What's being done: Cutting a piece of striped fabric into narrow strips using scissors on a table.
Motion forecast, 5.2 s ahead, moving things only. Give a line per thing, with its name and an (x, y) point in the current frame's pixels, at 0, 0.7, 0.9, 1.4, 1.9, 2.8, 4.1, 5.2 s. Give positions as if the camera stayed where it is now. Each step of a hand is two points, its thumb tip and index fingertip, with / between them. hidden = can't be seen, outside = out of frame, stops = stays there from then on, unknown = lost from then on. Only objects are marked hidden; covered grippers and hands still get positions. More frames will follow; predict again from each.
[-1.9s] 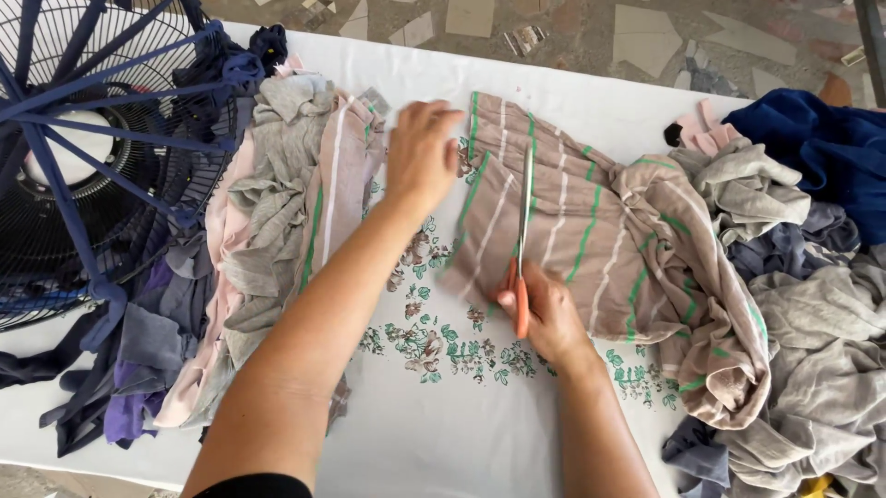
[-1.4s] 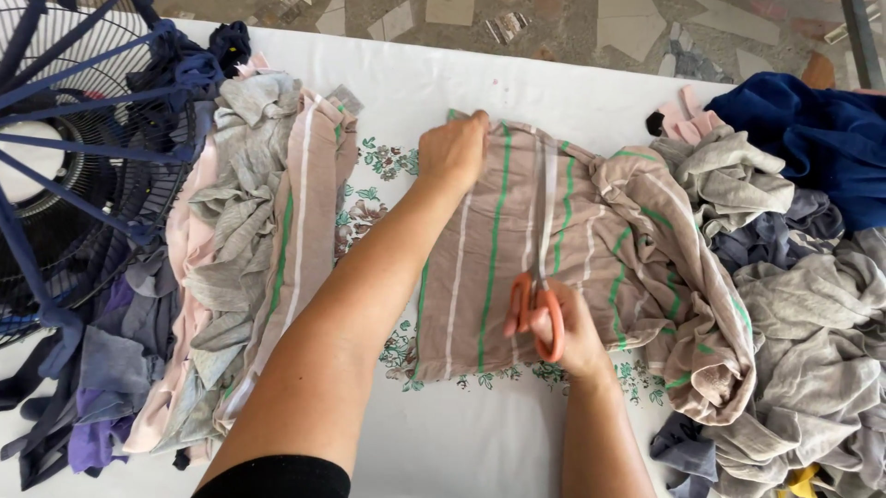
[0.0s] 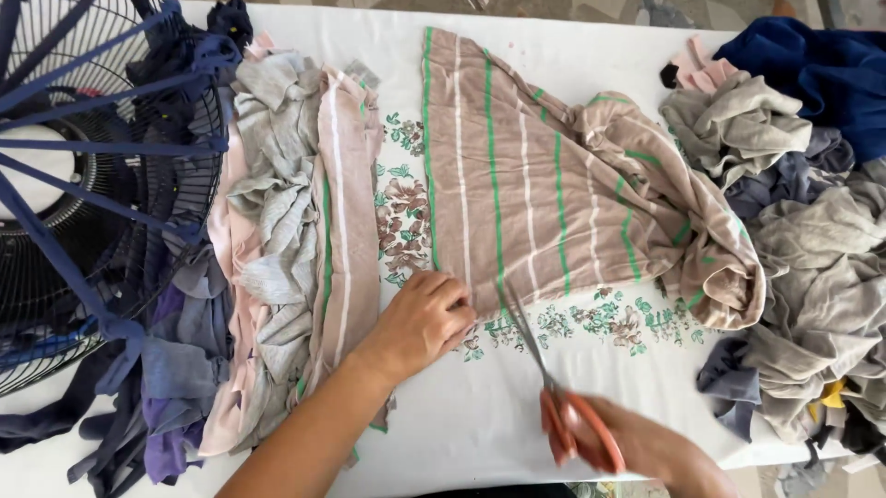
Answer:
orange-handled scissors: (551, 387) (500, 374) (503, 382) (501, 354) (500, 309) (492, 250) (483, 177) (473, 144)
beige striped fabric: (568, 201) (560, 192) (561, 189) (560, 190) (566, 189) (565, 186) (576, 182) (581, 168)
left hand: (471, 331)/(470, 321) (462, 335)/(467, 332) (462, 332)/(465, 331) (466, 342)/(470, 341) (464, 349)/(470, 346) (471, 356)/(464, 354) (470, 324)/(465, 320) (467, 329)/(465, 324)
right hand: (560, 405)/(551, 428) (506, 378)/(494, 427) (500, 390)/(506, 443) (500, 362)/(507, 414) (500, 313)/(502, 363) (497, 244)/(492, 300) (487, 171)/(486, 234) (468, 147)/(481, 203)

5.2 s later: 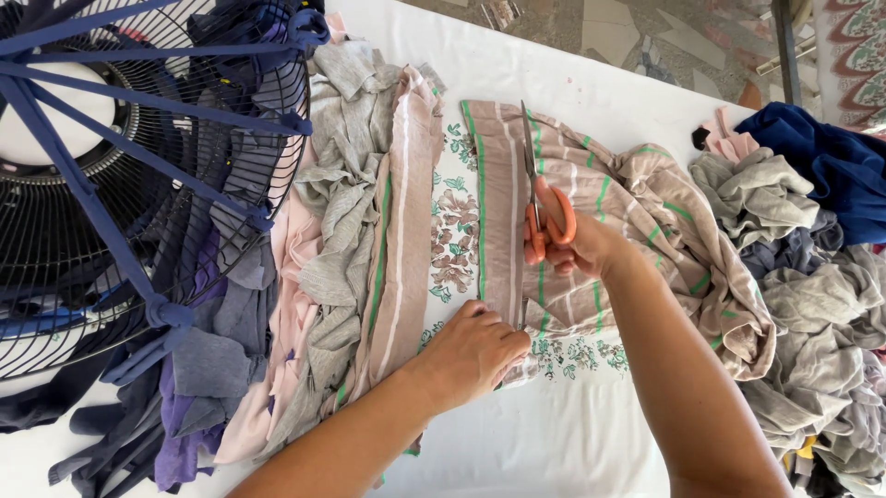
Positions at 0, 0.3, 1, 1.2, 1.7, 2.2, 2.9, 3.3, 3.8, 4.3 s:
orange-handled scissors: (536, 184) (530, 173) (526, 143) (524, 134) (629, 200) (612, 267) (593, 332) (580, 336) (573, 315) (571, 313)
beige striped fabric: (623, 221) (623, 224) (631, 220) (634, 238) stops
beige striped fabric strip: hidden hidden hidden (496, 224) (497, 227) (511, 230) (503, 201) (504, 196) (508, 206) (507, 205)
left hand: (509, 361)/(510, 356) (512, 362)/(512, 357) (515, 373)/(517, 361) (510, 373)/(513, 364) (508, 342)/(520, 334) (505, 340)/(520, 331) (466, 231)/(475, 213) (480, 240)/(488, 220) (519, 270)/(518, 255) (501, 243)/(505, 250)
right hand: (534, 187)/(530, 239) (536, 172)/(528, 225) (532, 132)/(527, 195) (529, 130)/(525, 184) (627, 222)/(577, 244) (609, 306)/(584, 309) (671, 381)/(603, 384) (637, 374)/(596, 384) (601, 355)/(582, 377) (599, 346)/(576, 376)

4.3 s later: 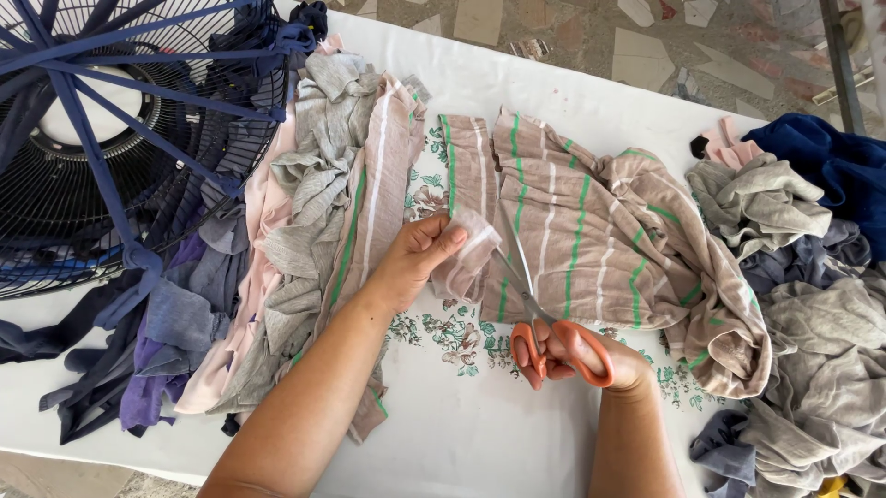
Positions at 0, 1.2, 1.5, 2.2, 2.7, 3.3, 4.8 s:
orange-handled scissors: (534, 307) (505, 309) (525, 298) (532, 290) (527, 287) (515, 278) (598, 253)
beige striped fabric strip: (468, 201) (467, 203) (468, 203) (467, 204) (466, 205) (467, 205) (221, 263)
left hand: (461, 235)/(470, 244) (478, 248)/(475, 238) (471, 241)/(460, 259) (477, 253)/(452, 267) (477, 258)/(459, 268) (484, 274)/(469, 282) (156, 147)/(166, 117)
right hand: (558, 340)/(541, 373) (543, 319)/(506, 369) (547, 329)/(503, 362) (571, 326)/(522, 362) (563, 319)/(531, 353) (548, 311)/(517, 348) (585, 273)/(555, 274)

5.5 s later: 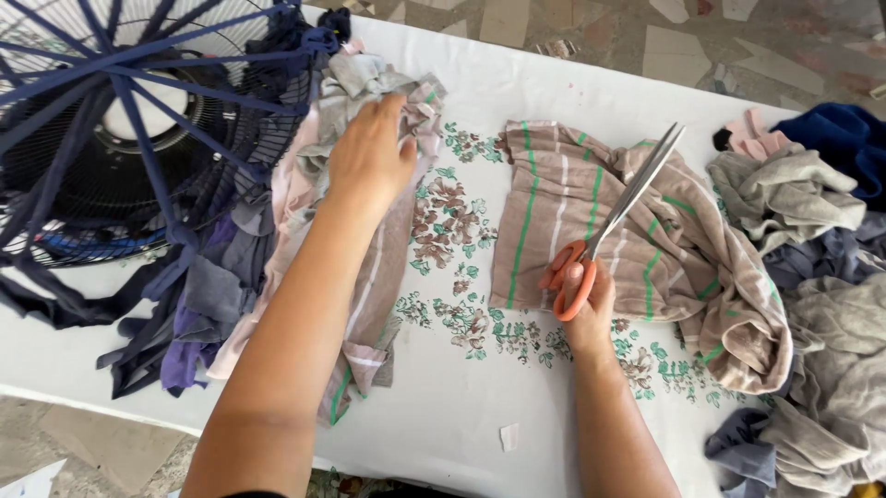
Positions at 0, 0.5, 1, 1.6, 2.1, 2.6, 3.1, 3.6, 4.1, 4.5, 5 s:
orange-handled scissors: (592, 246) (590, 242) (613, 240) (589, 253) (582, 423) (560, 382) (569, 398) (573, 365) (567, 344) (562, 288) (565, 259)
beige striped fabric: (642, 242) (642, 242) (642, 242) (630, 233) (615, 229) (600, 222) (608, 222) (618, 224) (625, 221) (627, 218) (626, 214)
beige striped fabric strip: (395, 235) (358, 213) (383, 218) stops
left hand: (401, 139)/(390, 92) (315, 298)/(292, 262) (411, 320)/(391, 283) (514, 321)/(514, 314) (516, 338)/(524, 324) (517, 336)/(520, 331) (523, 337)/(524, 333) (527, 344)/(531, 335) stops
right hand: (574, 261)/(555, 264) (573, 255)/(554, 259) (597, 249)/(574, 260) (584, 260)/(575, 294) (603, 446)/outside (566, 395)/(551, 443) (567, 405)/(561, 453) (573, 375)/(570, 419) (569, 349)/(567, 400) (568, 298)/(553, 346) (579, 265)/(565, 318)

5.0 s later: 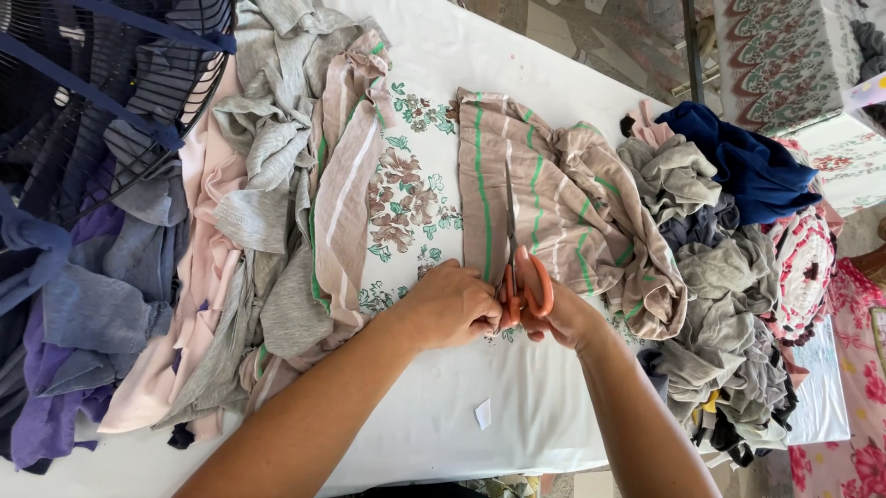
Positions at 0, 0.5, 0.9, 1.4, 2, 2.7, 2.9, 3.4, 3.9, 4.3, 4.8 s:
orange-handled scissors: (514, 249) (520, 244) (517, 236) (518, 208) (521, 209) (525, 282) (525, 303) (515, 307) (501, 280) (495, 276) (478, 240)
beige striped fabric: (568, 210) (572, 214) (570, 209) (574, 214) (578, 219) (577, 245) (578, 246) (570, 251) stops
left hand: (487, 332)/(489, 329) (487, 291)/(487, 281) (484, 291)/(485, 289) (487, 290)/(483, 290) (492, 305)/(491, 299) (479, 254)/(474, 246) (460, 245)/(461, 223) (445, 236)/(437, 196) (454, 265)/(429, 178) (454, 267)/(421, 165) (457, 272)/(423, 166)
right hand: (529, 256)/(512, 304) (532, 246)/(514, 297) (527, 239)/(512, 280) (528, 213)/(513, 266) (530, 200)/(522, 260) (537, 285)/(536, 325) (539, 306)/(540, 347) (528, 314)/(534, 355) (508, 285)/(513, 328) (496, 280)/(503, 315) (486, 243)/(487, 286)

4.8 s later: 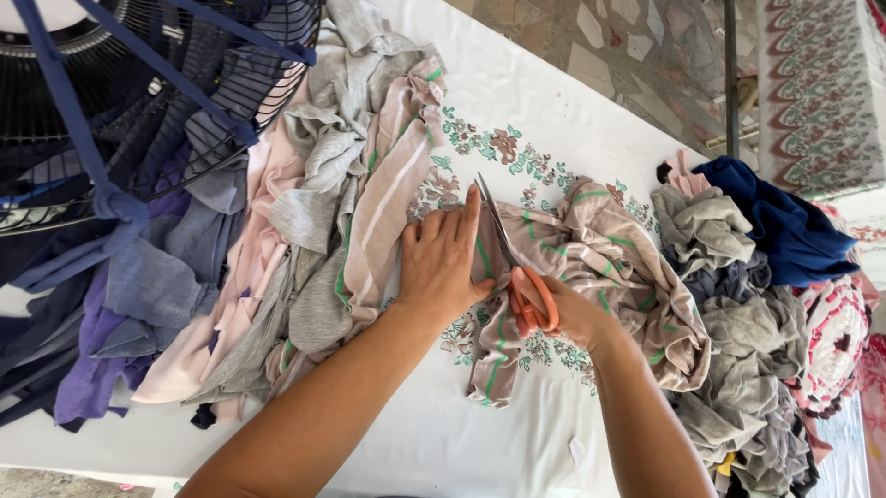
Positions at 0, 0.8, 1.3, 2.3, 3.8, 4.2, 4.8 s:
orange-handled scissors: (512, 263) (504, 239) (593, 229) (545, 317) (521, 305) (515, 310) (517, 288)
beige striped fabric: (606, 277) (614, 269) (630, 277) stops
beige striped fabric strip: hidden (496, 324) (487, 277) (474, 281) (466, 293) stops
left hand: (488, 291)/(468, 187) (491, 293)/(466, 187) (483, 395)/(499, 365) (454, 203)/(455, 186) (473, 241)/(477, 242) (471, 239)/(473, 241) (478, 251)/(479, 262)
right hand: (520, 265)/(517, 308) (518, 238)/(511, 290) (607, 239)/(561, 254) (600, 353)/(563, 376) (561, 335)/(519, 366) (544, 358)/(524, 375) (528, 305)/(552, 305)

